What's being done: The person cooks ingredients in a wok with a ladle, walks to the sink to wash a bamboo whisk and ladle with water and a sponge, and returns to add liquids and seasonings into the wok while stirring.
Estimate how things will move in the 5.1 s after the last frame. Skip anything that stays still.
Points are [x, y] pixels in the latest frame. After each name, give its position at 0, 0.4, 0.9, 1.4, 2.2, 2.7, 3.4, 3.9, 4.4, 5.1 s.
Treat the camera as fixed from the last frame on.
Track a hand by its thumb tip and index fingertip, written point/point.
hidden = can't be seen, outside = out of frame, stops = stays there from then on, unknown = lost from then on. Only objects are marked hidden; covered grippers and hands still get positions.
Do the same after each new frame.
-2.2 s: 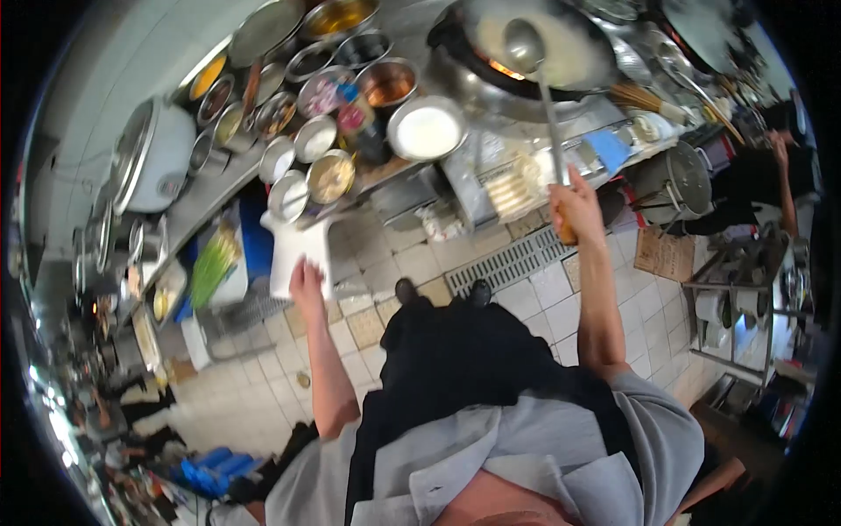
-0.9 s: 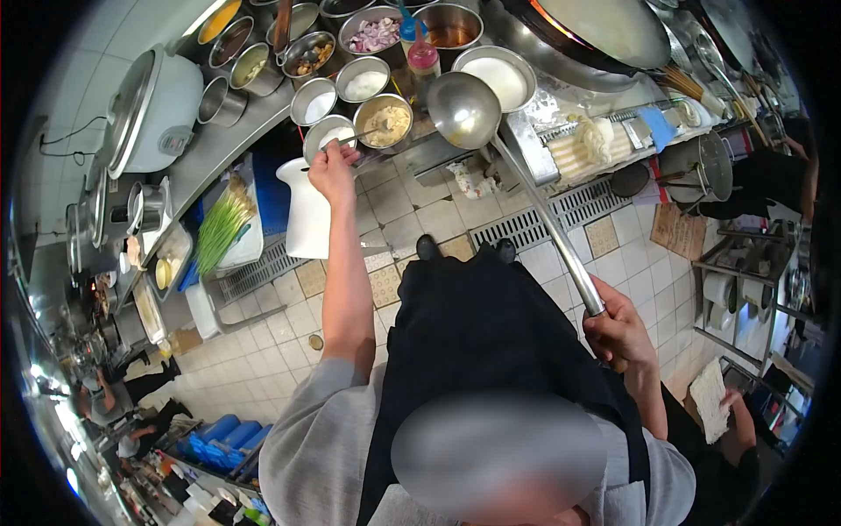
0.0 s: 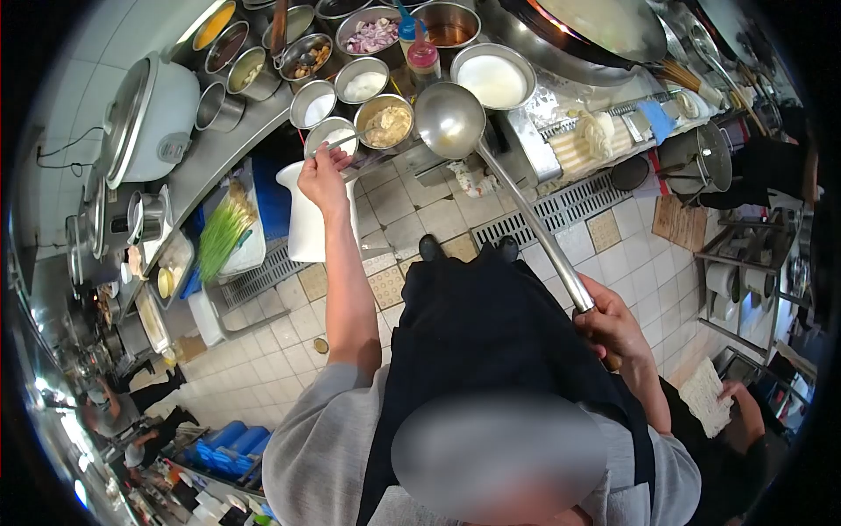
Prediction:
long steel ladle with wooden handle: [514, 195] [512, 190] [510, 185] [495, 182] [465, 180] [464, 133] [658, 41] [669, 39] [677, 42] [684, 45]
small metal seasoning spoon: [350, 139] [355, 129] [353, 96] [312, 115] [315, 167] [333, 141] [327, 137] stops
dark sauce squeeze bottle with red cap: [424, 67] [424, 67] [424, 67] hidden hidden hidden [423, 71] [411, 79] [429, 100] [628, 71]
left hand: [320, 146]/[329, 143] [327, 138]/[334, 133] [338, 93]/[347, 99] [286, 121]/[298, 122] [281, 182]/[289, 179] [295, 142]/[307, 144] [457, 76]/[422, 69] [451, 75]/[418, 84] [463, 84]/[436, 96] [651, 79]/[629, 50]
right hand: [579, 321]/[566, 273] [577, 319]/[563, 269] [580, 333]/[569, 282] [571, 326]/[558, 276] [551, 312]/[537, 260] [585, 305]/[547, 251] [670, 82]/[665, 73] [689, 90]/[679, 74] [704, 89]/[692, 74] [707, 92]/[694, 71]

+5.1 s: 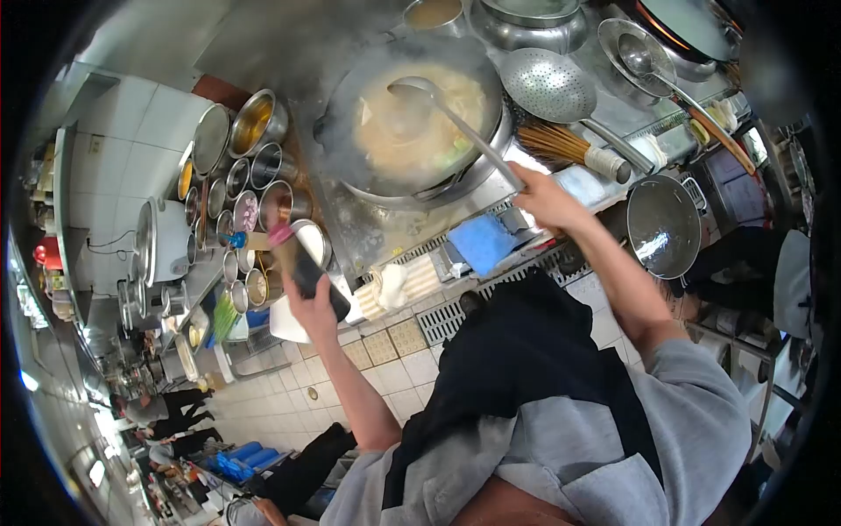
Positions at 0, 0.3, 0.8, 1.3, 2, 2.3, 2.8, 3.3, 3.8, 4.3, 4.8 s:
long steel ladle with wooden handle: [473, 137] [481, 176] [458, 147] [476, 144] [480, 187] [488, 190] [464, 167] [456, 157] [453, 162] [463, 163] [499, 206]
dark sauce squeeze bottle with red cap: [307, 274] [358, 224] [342, 228] [355, 228] [347, 211] [346, 219] [337, 234] [284, 283] [249, 265] [259, 261] [259, 262]
left hand: [323, 276]/[290, 263] [356, 253]/[338, 222] [341, 261]/[322, 232] [356, 258]/[339, 227] [348, 244]/[329, 212] [344, 253]/[328, 220] [342, 263]/[322, 237] [303, 286]/[279, 281] [264, 260]/[248, 269] [278, 256]/[261, 266] [329, 341]/[308, 348]
right hand: [521, 199]/[511, 166] [524, 226]/[508, 210] [510, 211]/[495, 177] [538, 174]/[519, 155] [531, 262]/[523, 234] [527, 262]/[521, 234] [506, 253]/[507, 217] [505, 245]/[508, 211] [500, 245]/[500, 212] [504, 251]/[507, 220] [550, 257]/[543, 216]

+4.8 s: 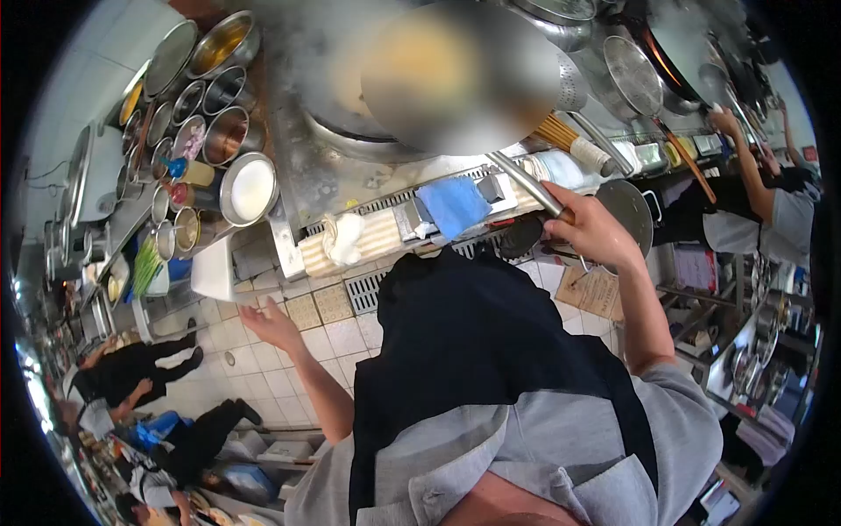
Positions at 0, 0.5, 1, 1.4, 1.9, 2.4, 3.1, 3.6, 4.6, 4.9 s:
long steel ladle with wooden handle: [506, 164] [501, 71] [491, 70] [618, 47] [605, 16] [601, 9] [597, 24] [569, 25] [286, 196] [302, 174]
left hand: [267, 298]/[242, 305] [434, 392]/[422, 395] [405, 330]/[395, 326] [569, 240]/[566, 218] [634, 179]/[630, 172] [629, 191]/[623, 175] [466, 256]/[460, 245] [318, 243]/[316, 235] [246, 203]/[248, 204] [245, 204]/[244, 208]
right hand: [552, 225]/[547, 184] [520, 134]/[518, 108] [534, 153]/[526, 121] [623, 104]/[624, 83] [605, 31]/[610, 36] [601, 38]/[601, 38] [610, 41]/[613, 46] [639, 86]/[603, 71] [366, 251]/[346, 221] [390, 250]/[371, 214]

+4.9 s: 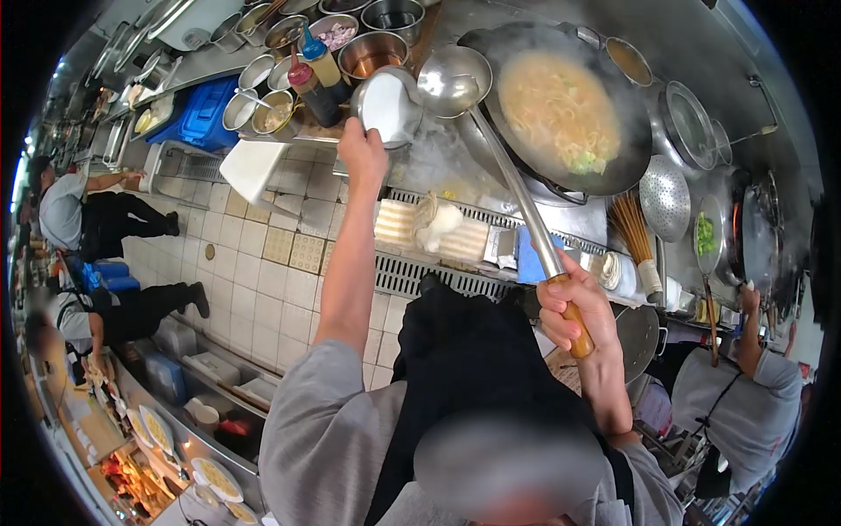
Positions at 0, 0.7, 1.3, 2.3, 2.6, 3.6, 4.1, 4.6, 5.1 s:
long steel ladle with wooden handle: [505, 164] [434, 162] [419, 175] [399, 188] [421, 184] [406, 189] [407, 183] [414, 176] [428, 181]
steel bowl of white starch slurry: [388, 108] [365, 120] [373, 118] [368, 118] [380, 117] [372, 117] stops
left hand: [369, 132]/[365, 135] [364, 144]/[359, 141] [347, 139]/[345, 140] [352, 149]/[342, 139] [341, 139]/[342, 133] [360, 148]/[357, 140] [357, 149]/[355, 140] [351, 146]/[348, 138] [336, 144]/[329, 137]
right hand: [554, 288]/[537, 242] [477, 263]/[474, 216] [493, 282]/[490, 231] [452, 292]/[451, 242] [487, 285]/[477, 232] [463, 292]/[458, 243] [453, 282]/[453, 233] [466, 271]/[462, 218] [487, 276]/[483, 225]

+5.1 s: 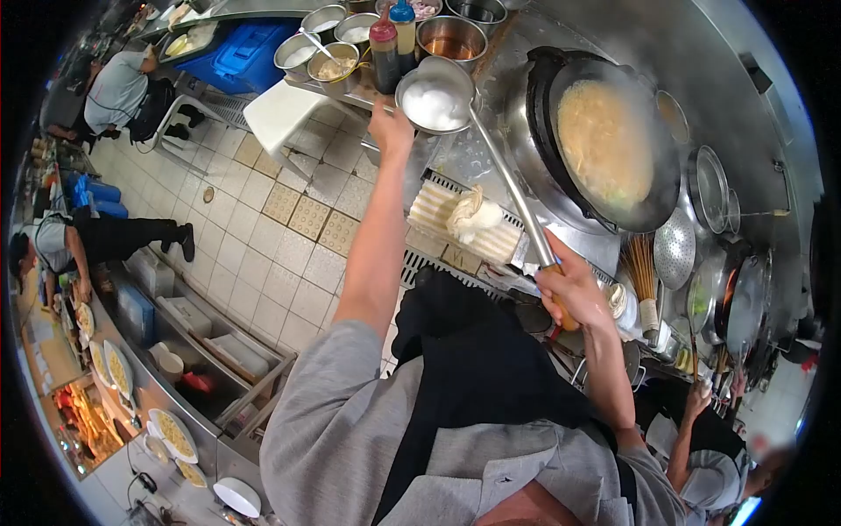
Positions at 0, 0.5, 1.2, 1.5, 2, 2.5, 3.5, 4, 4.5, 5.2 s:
long steel ladle with wooden handle: [502, 174] [493, 179] [501, 177] [497, 166] [500, 177] [510, 167] [652, 223] [654, 251] [660, 253] [656, 231]
left hand: [396, 112]/[389, 103] [412, 116]/[410, 106] [409, 114]/[402, 103] [422, 124]/[406, 108] [421, 123]/[400, 108] [430, 217]/[435, 195] [440, 244]/[447, 208] [451, 271]/[450, 251] [526, 333]/[523, 323] [549, 334]/[558, 307]
right hand: [539, 277]/[540, 229] [532, 289]/[530, 241] [544, 283]/[536, 235] [519, 262]/[521, 214] [542, 276]/[532, 230] [537, 263]/[533, 212] [649, 298]/[645, 268] [647, 319]/[650, 286] [655, 325]/[658, 292] [643, 284]/[650, 258]

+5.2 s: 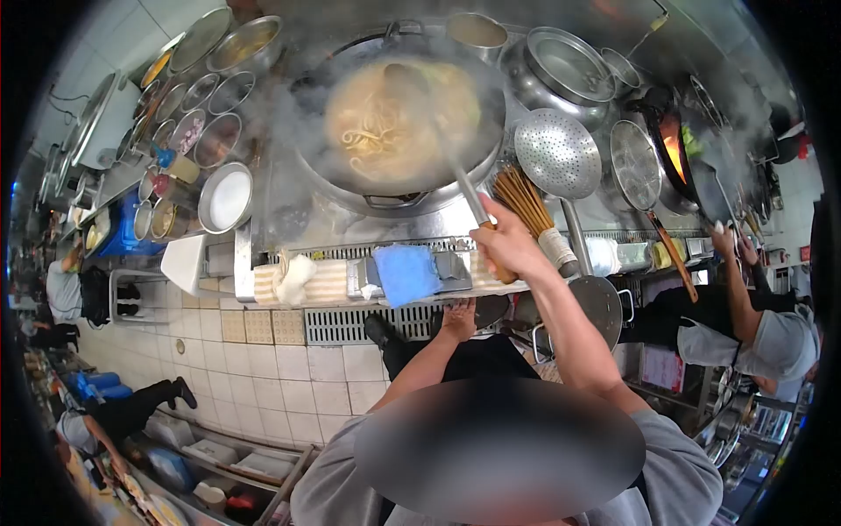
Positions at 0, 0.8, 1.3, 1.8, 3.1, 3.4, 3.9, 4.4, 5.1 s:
long steel ladle with wooden handle: [455, 164] [473, 163] [483, 144] [486, 161] [448, 178] [476, 155] [515, 144] [603, 108] [521, 138]
left hand: [476, 326]/[471, 295] [479, 324]/[469, 295] [410, 305]/[386, 300] [415, 324]/[411, 321] [418, 334]/[413, 328] [418, 340]/[414, 334] [415, 342]/[412, 338] [405, 348]/[401, 353] [397, 349]/[390, 350]
right hand: [474, 235]/[479, 196] [504, 239]/[499, 197] [509, 218]/[505, 176] [514, 226]/[507, 188] [489, 262]/[480, 218] [508, 234]/[506, 192] [546, 241]/[546, 202] [603, 138]/[602, 138] [537, 251]/[541, 203]

